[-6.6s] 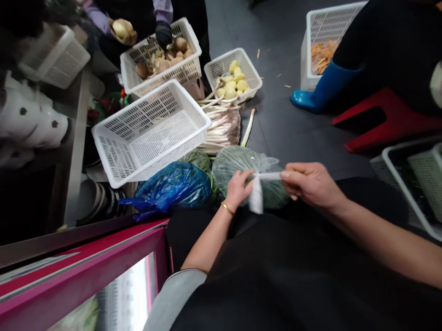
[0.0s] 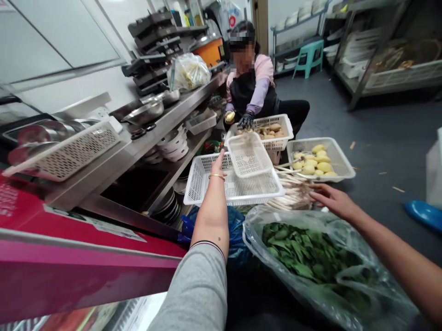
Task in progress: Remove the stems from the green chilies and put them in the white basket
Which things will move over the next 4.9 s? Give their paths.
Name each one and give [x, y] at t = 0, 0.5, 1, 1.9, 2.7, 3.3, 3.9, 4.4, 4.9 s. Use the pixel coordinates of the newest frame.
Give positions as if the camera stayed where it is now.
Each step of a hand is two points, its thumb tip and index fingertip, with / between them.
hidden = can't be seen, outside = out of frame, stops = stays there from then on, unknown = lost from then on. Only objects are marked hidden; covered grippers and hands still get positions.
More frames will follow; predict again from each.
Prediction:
clear plastic bag of leafy greens: [321, 262] [321, 262] [321, 262] [321, 262] [322, 257] [325, 264] [346, 308] stops
small white mesh basket: hidden hidden [229, 163] [201, 236] [206, 237] stops
green vegetable stalk: hidden hidden hidden hidden hidden hidden [304, 298] [265, 304] [246, 316]
large dark green leaf: hidden hidden hidden hidden hidden hidden [324, 270] [300, 305] [277, 296]
right hand: [310, 192]/[306, 188] [317, 247]/[312, 243] [296, 246]/[291, 237] [224, 235]/[230, 232] [352, 317]/[350, 314] [327, 258]/[336, 254] [304, 283]/[313, 280] outside outside

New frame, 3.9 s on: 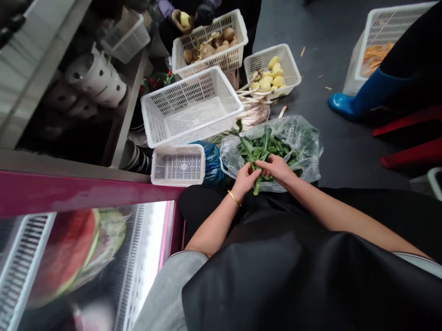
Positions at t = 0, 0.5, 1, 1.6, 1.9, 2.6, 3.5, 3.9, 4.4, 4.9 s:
green vegetable stalk: [254, 169] [229, 179] [217, 190] [222, 192] [219, 186] [235, 188] [239, 199] [234, 201] [227, 196] [236, 203]
large dark green leaf: [265, 147] [248, 163] [236, 171] [259, 166] hidden hidden hidden hidden hidden hidden
left hand: [264, 170]/[258, 168] [228, 177]/[233, 179] [214, 186]/[219, 182] [223, 178]/[231, 187] [242, 176]/[244, 186] [236, 175]/[236, 179] [235, 179]/[234, 182] [231, 181]/[238, 189] [220, 180]/[229, 182] [226, 181]/[232, 188]
right hand: [254, 160]/[260, 158] [242, 194]/[246, 189] [238, 197]/[246, 197] [223, 181]/[226, 188] unknown

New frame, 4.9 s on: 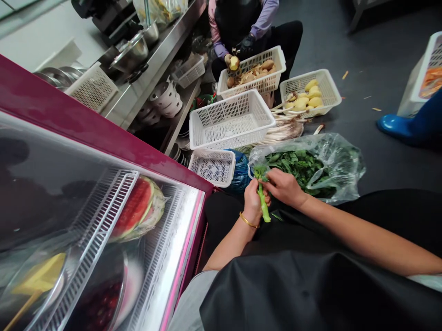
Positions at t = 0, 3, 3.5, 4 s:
clear plastic bag of leafy greens: [307, 168] [319, 155] [317, 156] [332, 164]
green vegetable stalk: [262, 196] hidden [277, 101] hidden
right hand: [260, 180]/[270, 186] [290, 195]/[291, 195] [307, 192]/[307, 194] [331, 205]/[333, 209]

